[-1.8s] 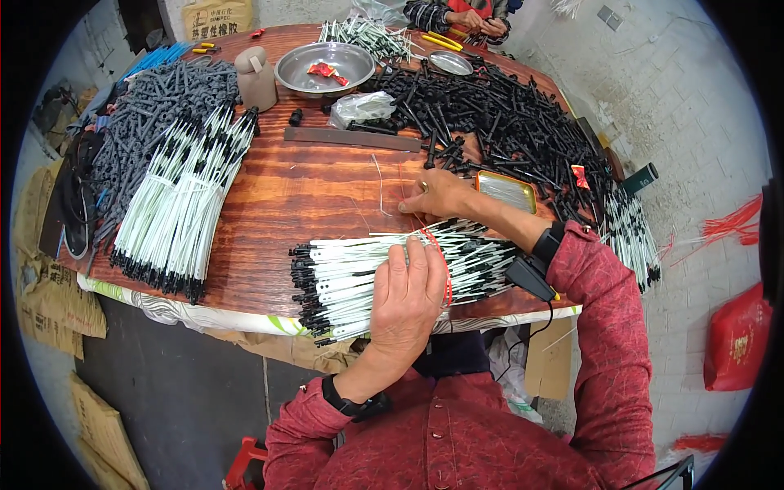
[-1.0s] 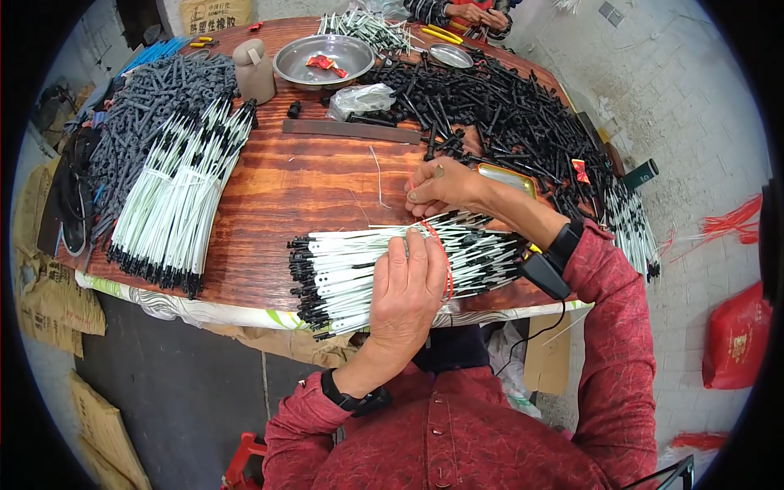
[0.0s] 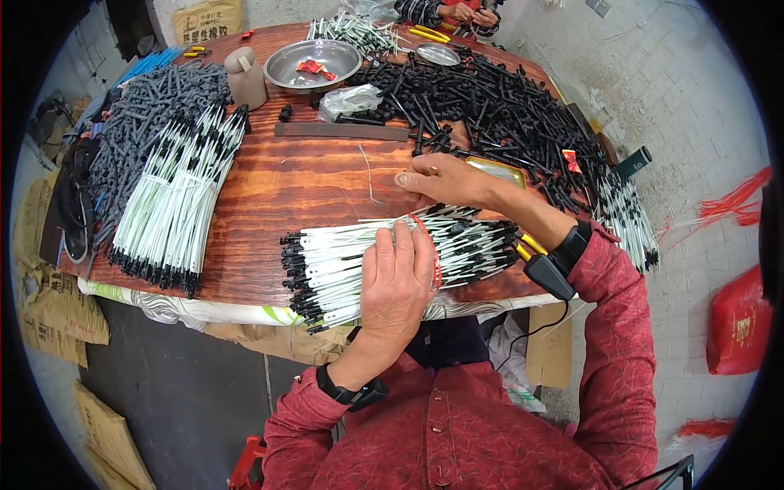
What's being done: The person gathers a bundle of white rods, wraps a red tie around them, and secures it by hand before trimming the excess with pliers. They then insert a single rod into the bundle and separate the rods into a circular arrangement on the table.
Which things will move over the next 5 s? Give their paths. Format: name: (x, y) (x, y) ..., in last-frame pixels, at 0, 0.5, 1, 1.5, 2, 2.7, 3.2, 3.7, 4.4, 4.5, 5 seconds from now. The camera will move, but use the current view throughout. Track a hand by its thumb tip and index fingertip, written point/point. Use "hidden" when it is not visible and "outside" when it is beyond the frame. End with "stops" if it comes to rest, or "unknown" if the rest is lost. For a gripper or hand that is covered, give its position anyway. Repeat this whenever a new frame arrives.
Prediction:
bundle of white rods with black tips: (394, 263) (393, 264) (396, 264) (394, 267) (396, 266) (397, 265) (395, 270) (397, 270) (404, 236) stops
red plastic tie: (423, 225) (422, 227) (424, 227) (420, 226) (425, 231) (428, 231) (439, 246) (454, 266) (455, 243) (459, 230) (436, 232)
right hand: (401, 190)/(409, 195) (432, 196)/(434, 185) (393, 200)/(411, 210) (382, 199)/(400, 209) (385, 186)/(401, 193) (381, 198)/(400, 211) (411, 172)/(441, 202) (442, 194)/(465, 229) (455, 166)/(464, 207) (460, 167)/(462, 207) (558, 160)/(547, 162)

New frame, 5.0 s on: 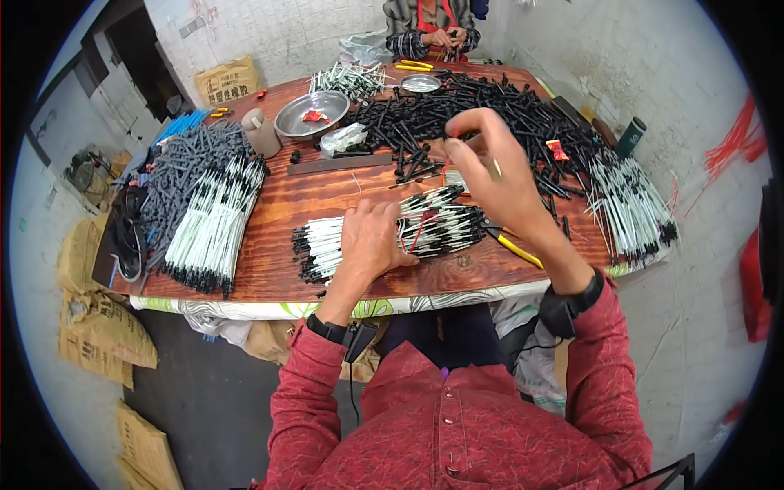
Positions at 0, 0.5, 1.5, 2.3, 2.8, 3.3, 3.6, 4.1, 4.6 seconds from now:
red plastic tie: (416, 233) (412, 227) (405, 237) (409, 248) (411, 253) (418, 262) (411, 227) (418, 248) (408, 245)
right hand: (454, 138)/(452, 144) (432, 247)/(421, 216) (412, 230)/(424, 239) (402, 229)/(403, 246) (470, 184)/(462, 187) (425, 274)/(429, 266) (412, 271)/(402, 251) (435, 238)/(421, 226) (418, 229)/(419, 245)

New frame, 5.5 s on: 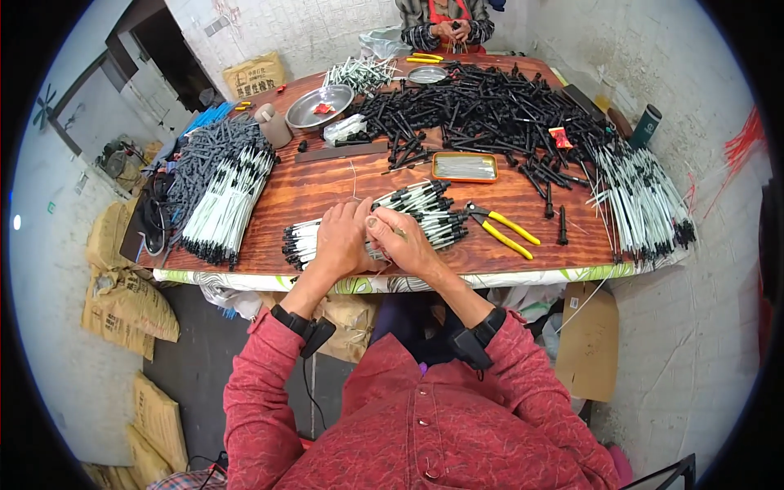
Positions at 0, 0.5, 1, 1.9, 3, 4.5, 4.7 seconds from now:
red plastic tie: (370, 240) (378, 234) (385, 227) (389, 225) (376, 231) (387, 229) (388, 228)
left hand: (377, 255)/(368, 200) (374, 232)/(365, 202) (398, 247)/(380, 208) (385, 227)/(379, 200) (295, 274)/(301, 281) (350, 215)/(341, 213) (347, 206)/(341, 209)
right hand: (367, 222)/(374, 238) (364, 245)/(368, 258) (368, 171)/(375, 185) (369, 165)/(370, 175) (359, 167)/(361, 180) (366, 166)/(371, 179) (368, 166)/(372, 179)

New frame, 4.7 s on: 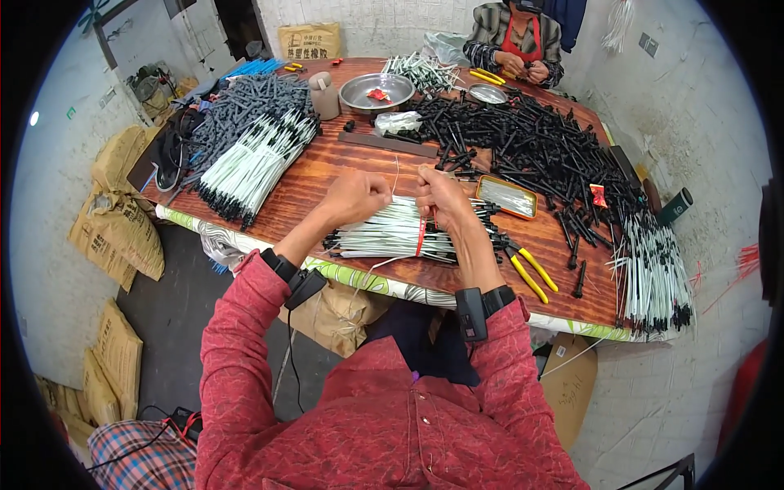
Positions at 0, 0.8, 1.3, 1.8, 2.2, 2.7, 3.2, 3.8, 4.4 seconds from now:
red plastic tie: (421, 235) (418, 237) (421, 238) (423, 233) (426, 234) (428, 223) (449, 225) (439, 231) (431, 229)
long thin white strip: (377, 251) (376, 194) (359, 193) (340, 192) stops
left hand: (386, 201)/(379, 202) (349, 146)/(347, 150) (346, 174)/(340, 148) (424, 260)/(426, 205) (428, 259)/(426, 215) (435, 254)/(433, 210) stops
right hand: (419, 167)/(420, 181) (413, 172)/(416, 185) (412, 172)/(416, 184) (424, 170)/(424, 184) (416, 172)/(423, 190) (437, 160)/(431, 180) (485, 223)/(487, 219) (438, 240)/(438, 236) (445, 216)/(442, 206)

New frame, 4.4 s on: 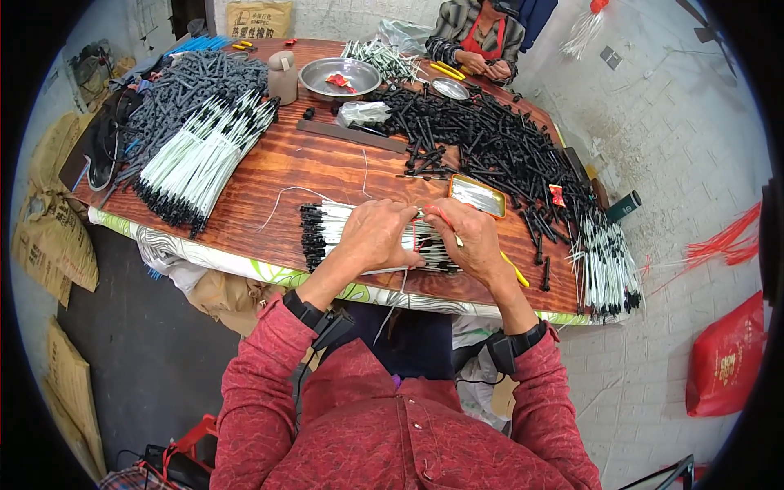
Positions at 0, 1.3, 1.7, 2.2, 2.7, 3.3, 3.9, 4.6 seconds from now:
left hand: (417, 261)/(413, 213) (417, 261)/(415, 212) (419, 260)/(417, 213) (420, 260)/(415, 212) (419, 260)/(414, 216) (421, 261)/(414, 211) (407, 214)/(407, 214) (398, 212)/(404, 200)
right hand: (432, 220)/(429, 209) (429, 229)/(438, 225) (435, 228)/(447, 216) (436, 225)/(444, 220) (435, 227)/(438, 230) (431, 221)/(428, 235) (426, 221)/(424, 235) (425, 218)/(432, 237)

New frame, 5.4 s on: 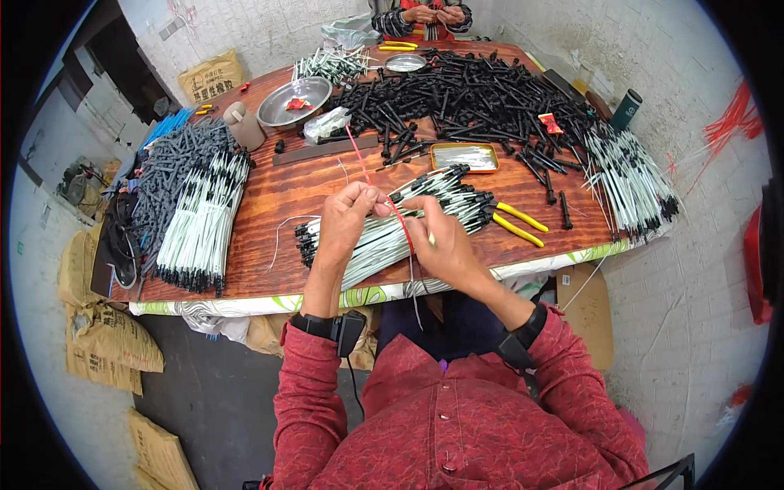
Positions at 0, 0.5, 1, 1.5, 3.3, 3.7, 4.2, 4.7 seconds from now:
bundle of white rods with black tips: (392, 228) (409, 226) (429, 227) (417, 216) (406, 220) (397, 221) (392, 229) (392, 229)
red plastic tie: (399, 220) (393, 208) (392, 194) (401, 141) (383, 216) (378, 201) (401, 217) (407, 223)
left hand: (375, 188)/(384, 201) (372, 175)/(381, 187) (392, 176)/(396, 188) (382, 148)/(387, 158) (391, 161)/(395, 169) (380, 154)/(387, 159) (402, 164)/(406, 169) (400, 158)/(407, 160)
right hand: (410, 223)/(409, 216) (409, 228)/(409, 231) (399, 216)/(390, 228) (386, 189)/(378, 202) (396, 258)/(395, 258) (385, 210)/(391, 217) (402, 194)/(412, 196) (398, 203)/(410, 205)

